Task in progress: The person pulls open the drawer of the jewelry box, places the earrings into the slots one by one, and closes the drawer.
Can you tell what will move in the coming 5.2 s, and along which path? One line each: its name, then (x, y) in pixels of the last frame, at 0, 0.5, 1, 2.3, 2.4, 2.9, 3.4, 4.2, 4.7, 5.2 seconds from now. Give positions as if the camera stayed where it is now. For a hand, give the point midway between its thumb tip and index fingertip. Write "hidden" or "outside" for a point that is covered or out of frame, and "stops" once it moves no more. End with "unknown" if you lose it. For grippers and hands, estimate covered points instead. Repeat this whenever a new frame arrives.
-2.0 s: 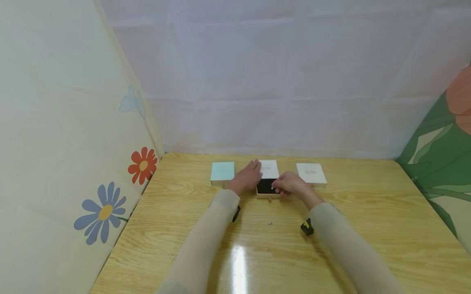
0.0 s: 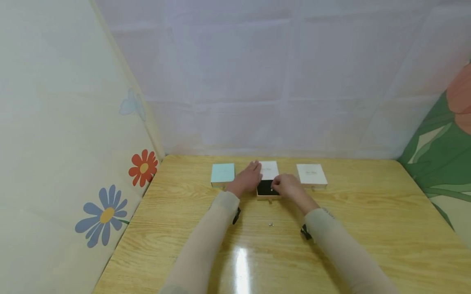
right hand: (276, 188) (276, 189) (276, 191) (275, 192) (276, 192) (279, 189) (280, 194) (275, 208) (277, 218) (276, 225)

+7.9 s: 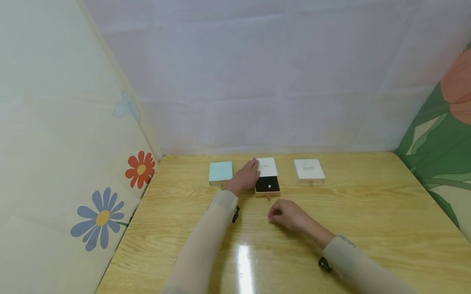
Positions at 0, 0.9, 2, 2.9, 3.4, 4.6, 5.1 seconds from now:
small silver earring: (270, 220) (268, 210) (267, 202) (266, 193) (266, 189) stops
right hand: (274, 222) (273, 212) (271, 201) (270, 191) (269, 188) stops

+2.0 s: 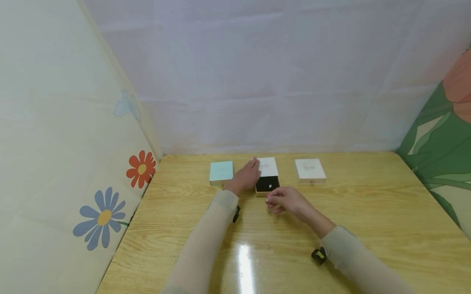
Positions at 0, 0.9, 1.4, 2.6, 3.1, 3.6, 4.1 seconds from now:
small silver earring: (267, 202) (266, 193) (266, 189) stops
right hand: (271, 201) (270, 191) (270, 188) stops

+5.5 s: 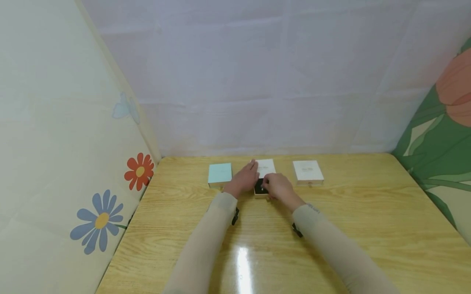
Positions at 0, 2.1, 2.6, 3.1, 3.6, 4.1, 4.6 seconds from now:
right hand: (267, 188) (272, 201) (272, 203) (270, 202) (270, 201) (269, 200) (267, 196)

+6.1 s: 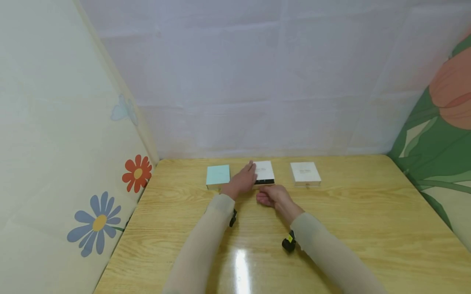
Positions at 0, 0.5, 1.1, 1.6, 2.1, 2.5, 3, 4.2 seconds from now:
right hand: (264, 191) (264, 189) (263, 188) (263, 186) (262, 186) (262, 185) (261, 185) (246, 189)

